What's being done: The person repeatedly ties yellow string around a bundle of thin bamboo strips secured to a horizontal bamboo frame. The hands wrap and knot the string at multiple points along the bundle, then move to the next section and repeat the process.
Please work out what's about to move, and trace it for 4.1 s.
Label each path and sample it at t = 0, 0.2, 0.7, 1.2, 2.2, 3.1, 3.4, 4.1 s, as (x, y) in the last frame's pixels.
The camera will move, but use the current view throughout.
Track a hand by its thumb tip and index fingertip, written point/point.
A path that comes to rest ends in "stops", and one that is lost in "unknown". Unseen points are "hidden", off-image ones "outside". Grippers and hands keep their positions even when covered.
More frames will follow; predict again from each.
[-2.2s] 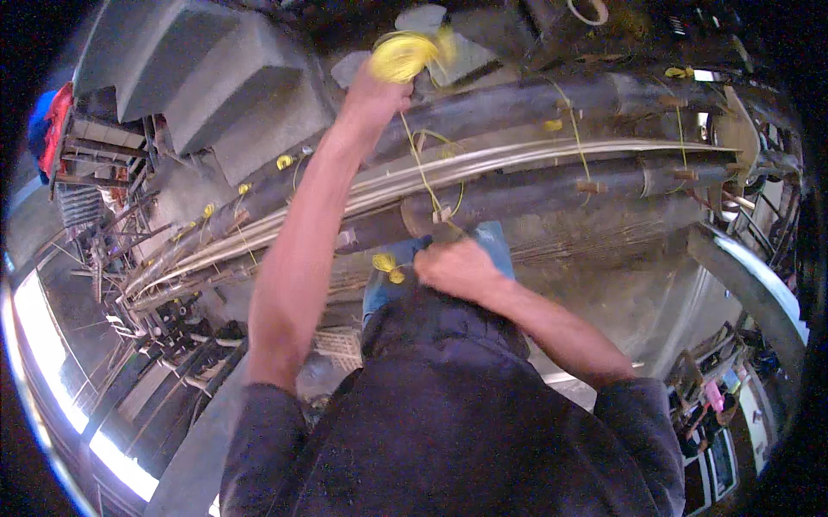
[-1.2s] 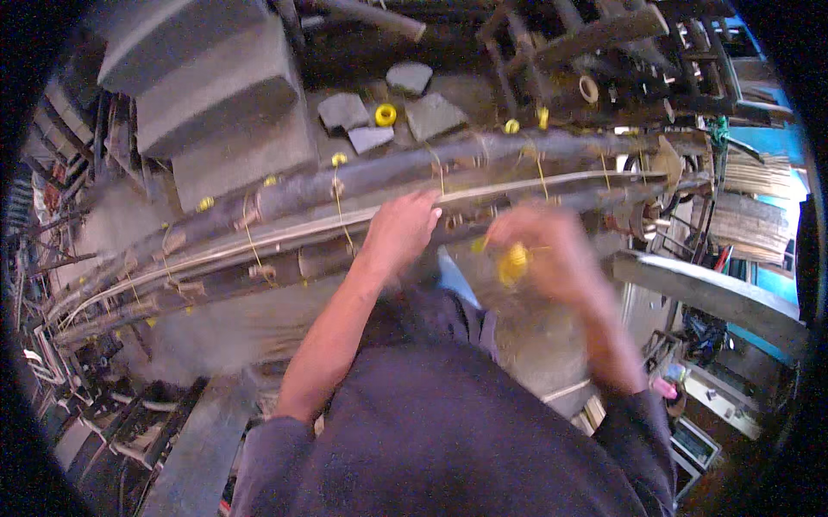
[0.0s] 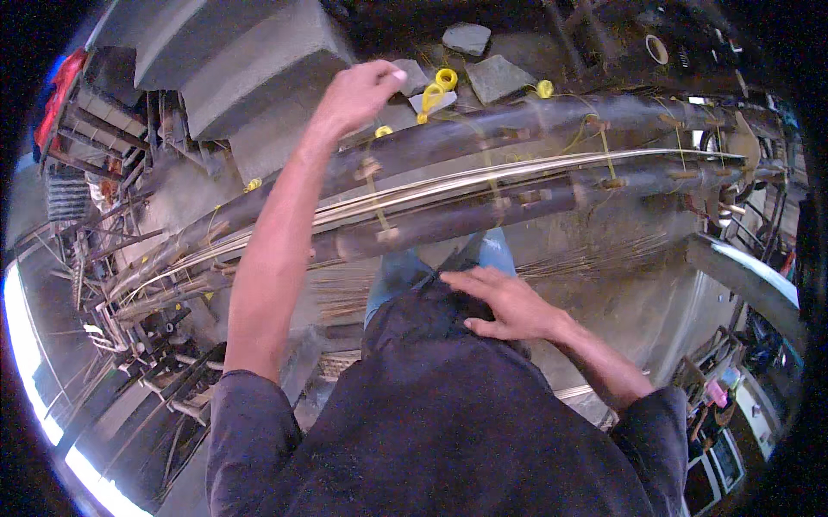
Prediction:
yellow string bundle: (383, 132) (383, 132) (365, 221) (353, 293) hidden hidden hidden hidden
yellow string bundle: hidden (390, 264) (336, 146) (376, 68) (287, 171) (287, 171) (287, 171) hidden
yellow string bundle: hidden hidden hidden hidden (333, 271) (287, 180) (306, 119) hidden
left hand: (402, 79)/(397, 80) (355, 133)/(358, 126) (396, 196)/(390, 197) (366, 108)/(372, 135) (253, 190)/(261, 179) (271, 198)/(291, 198) (283, 134)/(288, 143) (232, 246)/(235, 240)
right hand: (458, 297)/(445, 268) (402, 269)/(406, 264) (356, 101)/(374, 103) (371, 295)/(375, 293) (328, 276)/(336, 271) (304, 301)/(313, 299) (305, 319)/(290, 296) (190, 206)/(195, 197)

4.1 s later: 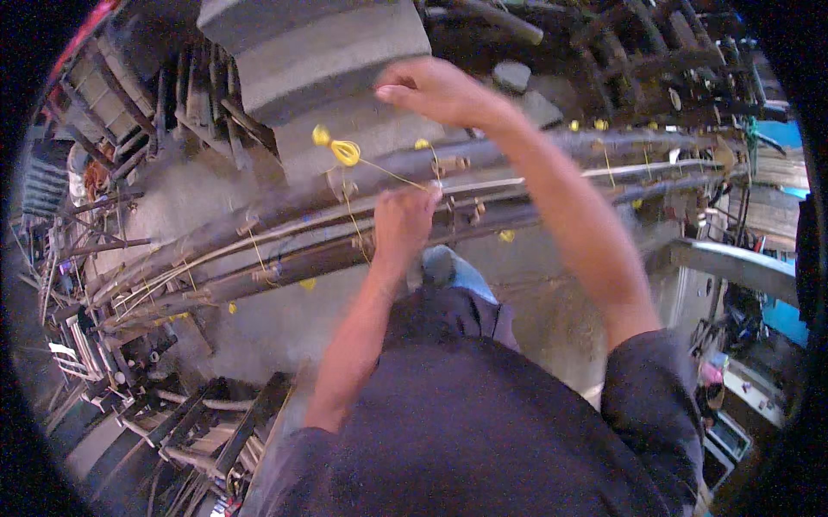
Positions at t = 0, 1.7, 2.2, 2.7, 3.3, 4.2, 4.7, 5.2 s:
yellow string bundle: hidden (365, 282) (268, 257) (384, 110) hidden hidden hidden hidden
yellow string bundle: hidden hidden hidden hidden (277, 327) (279, 180) hidden hidden
left hand: (441, 195)/(435, 192) (331, 218)/(336, 209) (364, 213)/(365, 210) (345, 130)/(340, 147) (257, 244)/(261, 236) (248, 175)/(256, 193) (141, 209)/(149, 203) (123, 263)/(130, 258)
right hand: (404, 128)/(401, 123) (379, 285)/(380, 281) (325, 110)/(329, 119) (354, 318)/(355, 316) (263, 297)/(271, 295) (290, 277)/(287, 273) (345, 231)/(344, 244) (343, 223)/(344, 233)

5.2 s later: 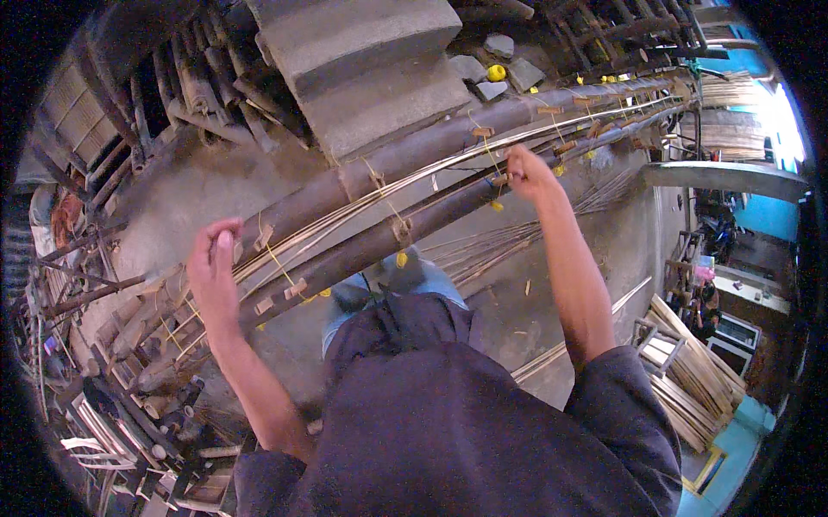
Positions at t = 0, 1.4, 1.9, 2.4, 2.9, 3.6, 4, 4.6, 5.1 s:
yellow string bundle: hidden (402, 264) (269, 226) (353, 162) (288, 137) hidden hidden hidden hidden
yellow string bundle: hidden hidden hidden hidden hidden (222, 270) (212, 242) hidden hidden
left hand: (224, 230)/(232, 223) (243, 273)/(236, 258) (373, 196)/(367, 199) (371, 197)/(375, 203) (230, 153)/(229, 156) (285, 253)/(283, 248) (270, 260)/(278, 256) (158, 138)/(163, 131) (209, 304)/(210, 300)
right hand: (508, 145)/(514, 153) (402, 265)/(399, 266) (324, 128)/(336, 122) (396, 298)/(387, 294) (385, 328)/(380, 323) (237, 190)/(259, 180) (297, 344)/(304, 342) (305, 386)/(291, 356) (124, 308)/(127, 294)

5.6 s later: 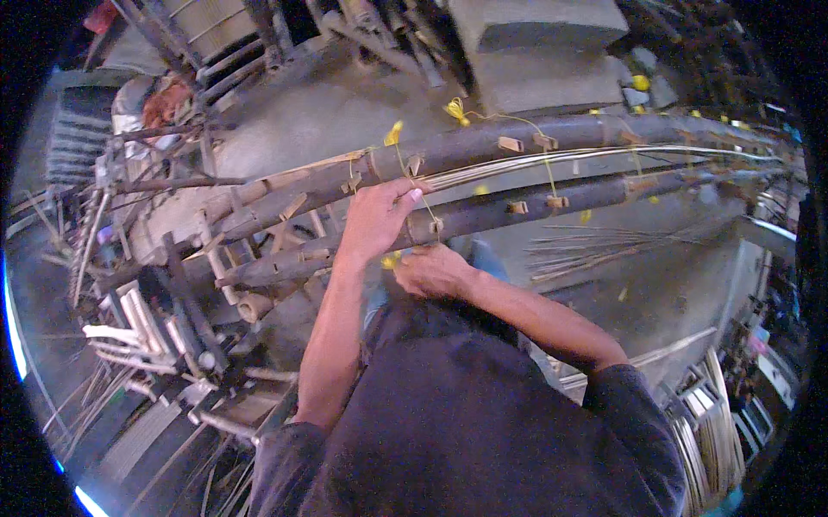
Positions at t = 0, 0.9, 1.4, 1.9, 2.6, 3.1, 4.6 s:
yellow string bundle: (391, 261) (389, 258) (389, 258) (389, 258) (397, 280) (403, 298) (394, 109)
left hand: (421, 191)/(420, 195) (303, 240)/(318, 236) (291, 264)/(304, 259) (420, 287)/(433, 282) (403, 263)/(412, 257) (373, 223)/(372, 208) (357, 113)/(342, 95)
right hand: (412, 289)/(412, 285) (442, 193)/(439, 194) (442, 261)/(446, 257) (450, 198)/(445, 199) (444, 214)/(444, 219) (391, 291)/(395, 286) (385, 379)/(377, 363)

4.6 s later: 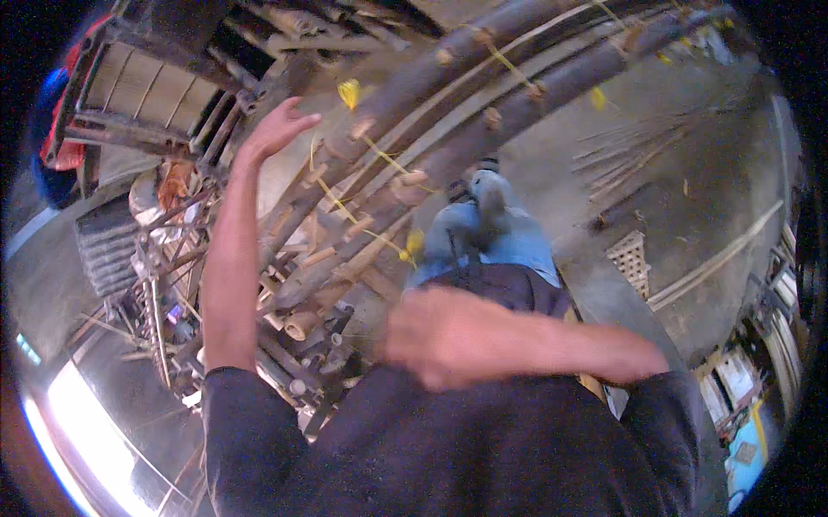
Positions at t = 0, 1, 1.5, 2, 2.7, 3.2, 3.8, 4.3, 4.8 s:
thin bamboo strip: hidden (653, 149) (646, 145) (751, 113) (719, 112) (706, 117) hidden hidden hidden
left hand: (313, 116)/(297, 107) (696, 23)/outside (642, 99)/(633, 82) (637, 166)/(635, 152) (504, 66)/(500, 70) (356, 104)/(343, 98) unknown
right hand: (412, 368)/(398, 353) (629, 161)/(624, 165) (633, 151)/(631, 155) (726, 140)/(721, 142) (614, 141)/(614, 141) (607, 226)/(605, 228) (719, 64)/(717, 63) unknown

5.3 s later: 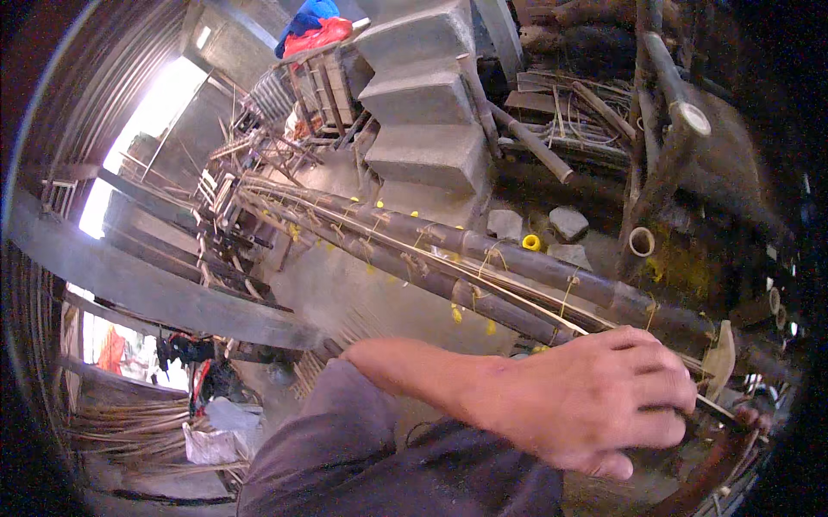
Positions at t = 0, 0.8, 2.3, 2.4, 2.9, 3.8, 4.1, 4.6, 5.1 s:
thin bamboo strip: (517, 300) (591, 315) (555, 327) (560, 326) (581, 332) (577, 330) (571, 323) (518, 307) (518, 307)
yellow string bundle: hidden hidden (579, 397) (571, 387) (628, 420) hidden hidden hidden hidden
yellow string bundle: hidden hidden (680, 301) (680, 301) (667, 242) hidden hidden hidden hidden
yellow string bundle: hidden hidden hidden hidden hidden (690, 374) (709, 344) (725, 308) hidden
yellow string bundle: hidden hidden hidden hidden (694, 314) (698, 295) (699, 289) (632, 416) hidden
left hand: (615, 462)/(674, 415) (606, 328)/(586, 324) (628, 344)/(623, 341) (635, 339)/(630, 338) (655, 290)/(642, 284) (691, 376)/(693, 365) (688, 373)/(686, 365) (717, 301)/(709, 313) (599, 231)/(593, 229)
right hand: (751, 426)/(756, 411) (709, 361)/(697, 367) (588, 390)/(584, 396) (576, 391)/(575, 397) (615, 437)/(614, 435) (713, 350)/(711, 340) (703, 299)/(702, 295) (632, 426)/(630, 417) (555, 430)/(567, 398)

